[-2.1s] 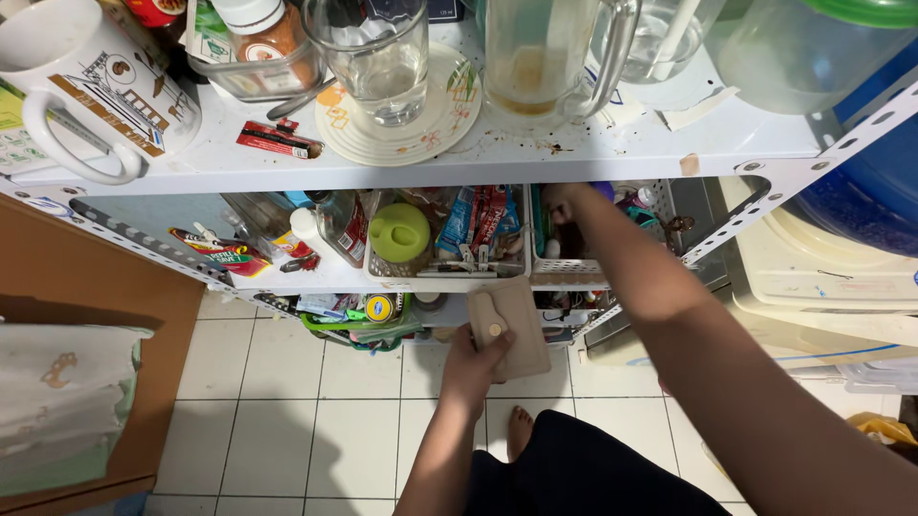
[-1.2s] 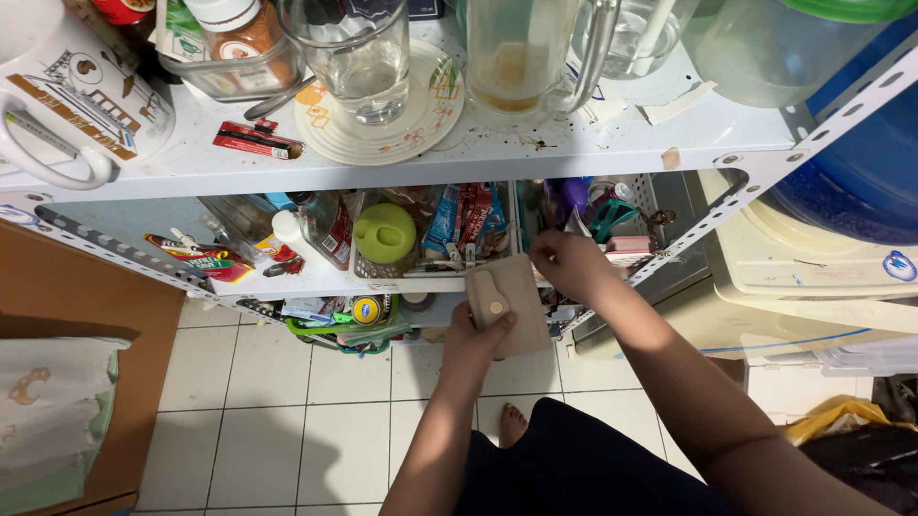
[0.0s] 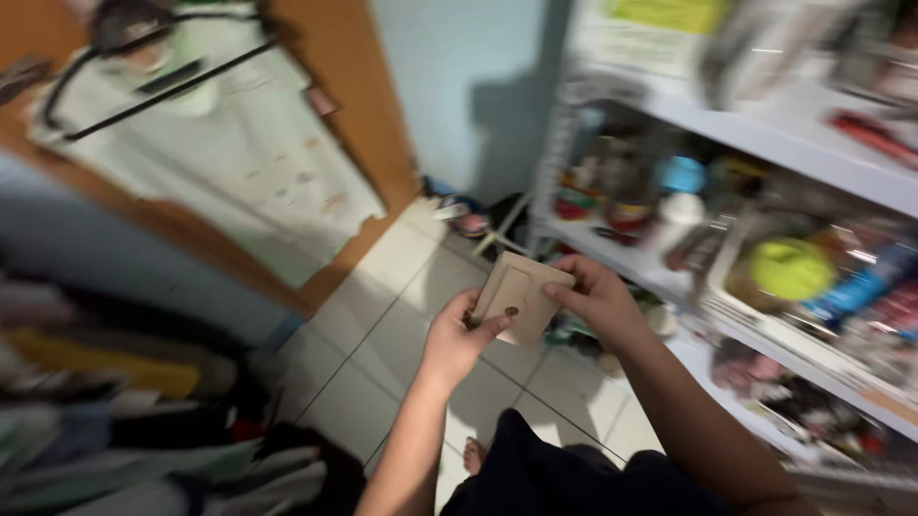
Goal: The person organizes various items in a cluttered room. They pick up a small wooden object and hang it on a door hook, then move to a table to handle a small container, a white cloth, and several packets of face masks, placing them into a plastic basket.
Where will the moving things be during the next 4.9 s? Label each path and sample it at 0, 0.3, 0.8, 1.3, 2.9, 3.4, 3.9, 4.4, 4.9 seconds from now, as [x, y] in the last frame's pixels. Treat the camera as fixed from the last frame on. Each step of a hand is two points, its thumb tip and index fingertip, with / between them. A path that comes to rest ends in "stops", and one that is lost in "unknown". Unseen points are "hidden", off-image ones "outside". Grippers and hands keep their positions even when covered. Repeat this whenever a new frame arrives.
beige wallet: [522, 298] [396, 267] [263, 70] outside outside hidden hidden hidden hidden
left hand: [507, 319]/[496, 294] [387, 285]/[376, 264] [235, 91]/[208, 71] outside outside outside outside outside [347, 255]/[370, 239]
right hand: [550, 286]/[548, 276] [409, 263]/[408, 241] [258, 54]/[269, 39] outside outside unknown

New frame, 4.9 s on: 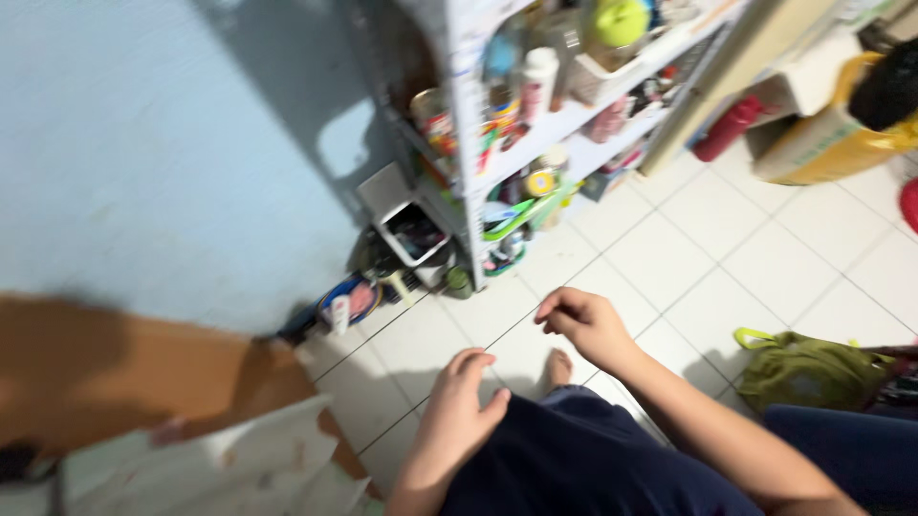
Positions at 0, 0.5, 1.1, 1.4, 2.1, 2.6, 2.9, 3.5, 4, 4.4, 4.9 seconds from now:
left hand: [503, 390]/[488, 357] [728, 280]/[716, 257] [862, 172]/[855, 159] outside outside outside outside outside outside outside outside
right hand: [550, 320]/[540, 318] [745, 252]/[733, 244] outside outside outside outside outside outside unknown

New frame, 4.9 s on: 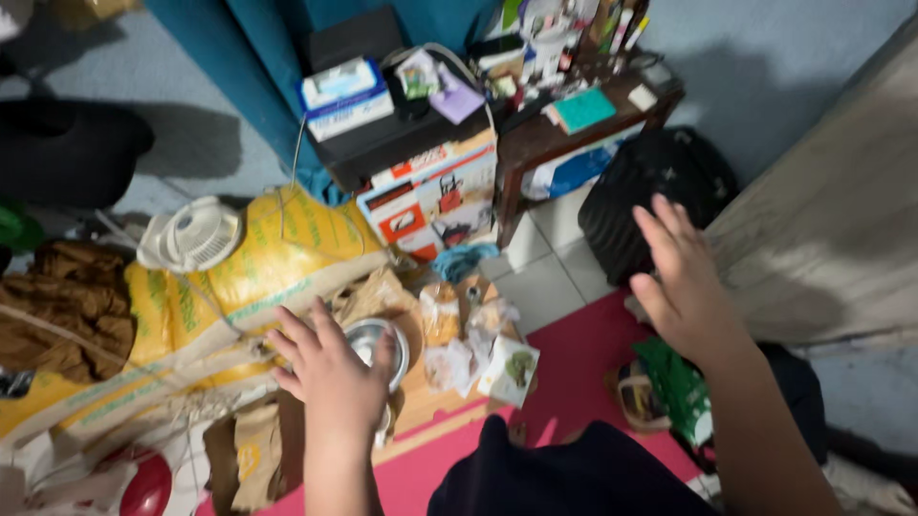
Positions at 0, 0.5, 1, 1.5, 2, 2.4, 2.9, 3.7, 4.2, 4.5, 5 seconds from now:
coiled black cable: hidden hidden [646, 70] [646, 70] [646, 70] [640, 77] [620, 82] [581, 91] [587, 74] [586, 84] [541, 88]
hard drive in clear case: [657, 75] [657, 75] [657, 75] [657, 75] [657, 75] [657, 75] [657, 75] [650, 86] [615, 90] [592, 93] [539, 99]
left hand: [389, 338]/[312, 305] [501, 254]/[437, 239] [521, 208]/[463, 192] [520, 122]/[476, 100] [572, 94]/[536, 83] [578, 91]/[550, 88] [576, 103]/[559, 108] [584, 111]/[574, 121] [571, 93]/[572, 103] [572, 102]/[570, 111] [542, 105]/[535, 116]
right hand: [636, 277]/[642, 214] [715, 161]/[715, 121] [659, 128]/[645, 108] [634, 93]/[632, 85] [643, 93]/[642, 99] [640, 88]/[640, 96] [625, 96]/[626, 101] [646, 106]/[656, 88] [645, 84]/[649, 77] [601, 96]/[596, 96] [528, 80]/[531, 80]

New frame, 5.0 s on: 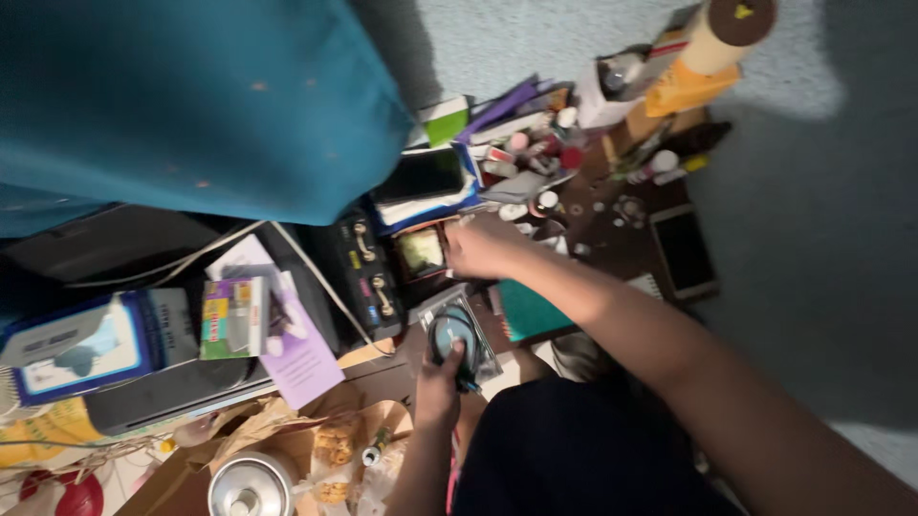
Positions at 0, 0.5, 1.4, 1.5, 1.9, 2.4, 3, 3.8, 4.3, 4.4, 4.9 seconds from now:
coiled black cable: [453, 341] [437, 372] [454, 348] [457, 347] [473, 340] [512, 336] [509, 334] [496, 340] [507, 318] [509, 315] [529, 302]
hard drive in clear case: [456, 335] [445, 371] [451, 347] [454, 346] [470, 337] [507, 338] [505, 337] [495, 344] [505, 321] [508, 318] [525, 301]
black smartphone: [420, 175] [406, 183] [421, 190] [419, 204] [628, 256] [679, 249] [679, 238] [695, 253] stops
left hand: [459, 343]/[454, 331] [444, 372]/[440, 362] [453, 350]/[446, 346] [455, 352]/[449, 349] [468, 340]/[464, 336] [503, 338]/[496, 339] [503, 338]/[494, 339] [492, 345]/[484, 350] [503, 324]/[489, 327] [506, 321]/[492, 322] [518, 313]/[491, 297]
right hand: [458, 260]/[466, 252] [437, 193]/[422, 150] [434, 231]/[451, 171] [431, 240]/[451, 182] [602, 279]/[659, 249] [654, 270]/[693, 249] [660, 256]/[682, 242] [646, 177]/[655, 182] [638, 199]/[651, 187] [631, 199]/[647, 181] [630, 184]/[630, 175]

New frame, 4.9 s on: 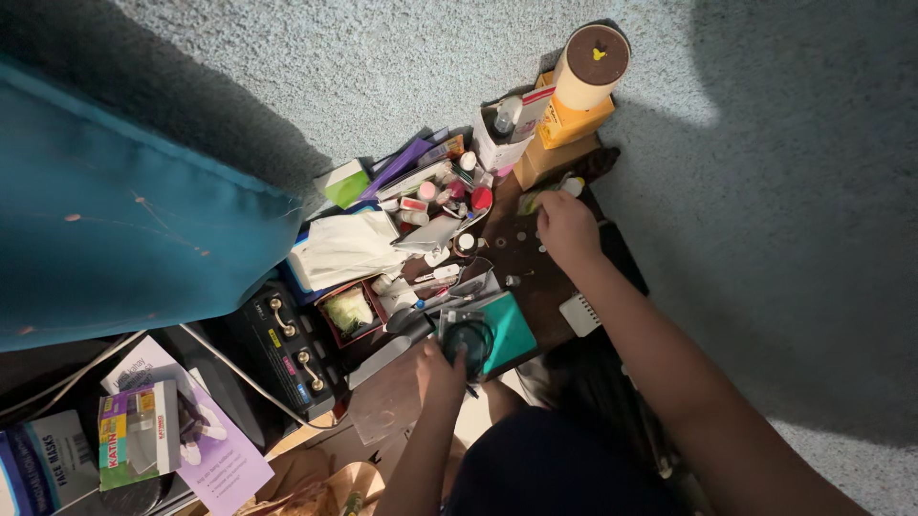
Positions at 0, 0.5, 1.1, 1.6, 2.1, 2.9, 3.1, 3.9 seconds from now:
hard drive in clear case: [465, 341] [460, 336] [458, 338] hidden hidden hidden hidden [445, 357]
small open white carton: [505, 133] [505, 132] [517, 232] [447, 367] outside outside outside outside
blue and white face mask box: [43, 462] [43, 462] [43, 462] [43, 462] [43, 462] outside outside outside
left hand: [463, 352]/[435, 339] [459, 346]/[432, 335] [470, 361]/[436, 329] [458, 419]/[415, 354] outside outside outside outside
right hand: [542, 210]/[540, 202] [494, 162]/[534, 137] [522, 268]/[537, 212] [491, 386]/[452, 326] [321, 420]/[307, 396] [37, 512]/outside outside [5, 511]/outside

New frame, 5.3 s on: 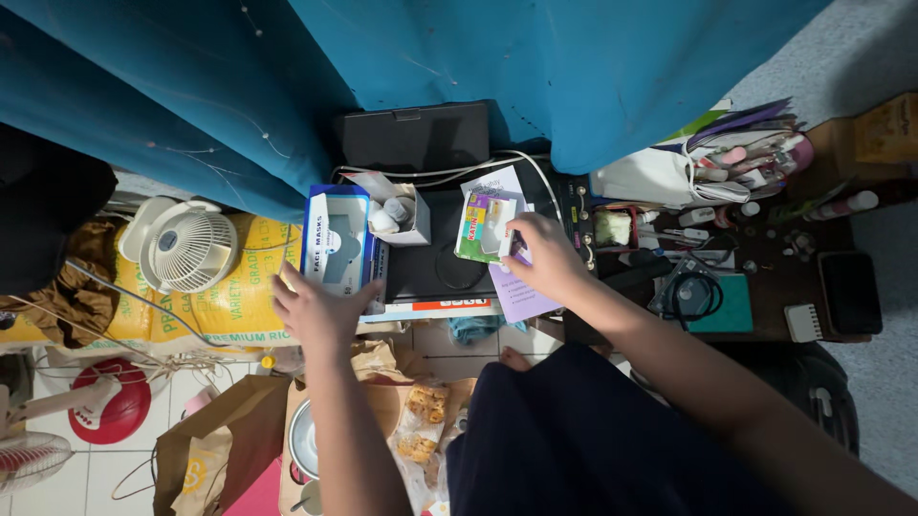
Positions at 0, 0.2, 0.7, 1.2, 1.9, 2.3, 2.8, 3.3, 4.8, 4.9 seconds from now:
small green and purple box: [486, 226] [484, 224] [488, 218] [555, 238] [555, 225] [458, 235] stops
purple leaflet: [516, 280] [516, 280] [516, 280] [516, 280] [516, 280] [516, 280] [553, 263] [668, 276] [634, 248] [650, 247]
round black container: [460, 267] [460, 267] [463, 268] [459, 271] [506, 329] [498, 338] [513, 338] [512, 238] [522, 232] [522, 232]
left hand: [384, 283]/[283, 262] [385, 286]/[296, 279] [490, 286]/[457, 256] [491, 282]/[438, 254] [513, 315]/[519, 309] [502, 333]/[516, 318] [519, 328]/[529, 314] [531, 254]/[505, 207] [620, 262]/[609, 252] [631, 253]/[622, 243]
right hand: [506, 260]/[509, 228] [492, 268]/[494, 234] [498, 255]/[496, 191] [563, 283]/[559, 219] [558, 271]/[556, 205] [482, 273]/[474, 216] [584, 283]/[582, 279] [692, 316]/[685, 301] [774, 142]/[763, 131] [762, 145]/[750, 132]

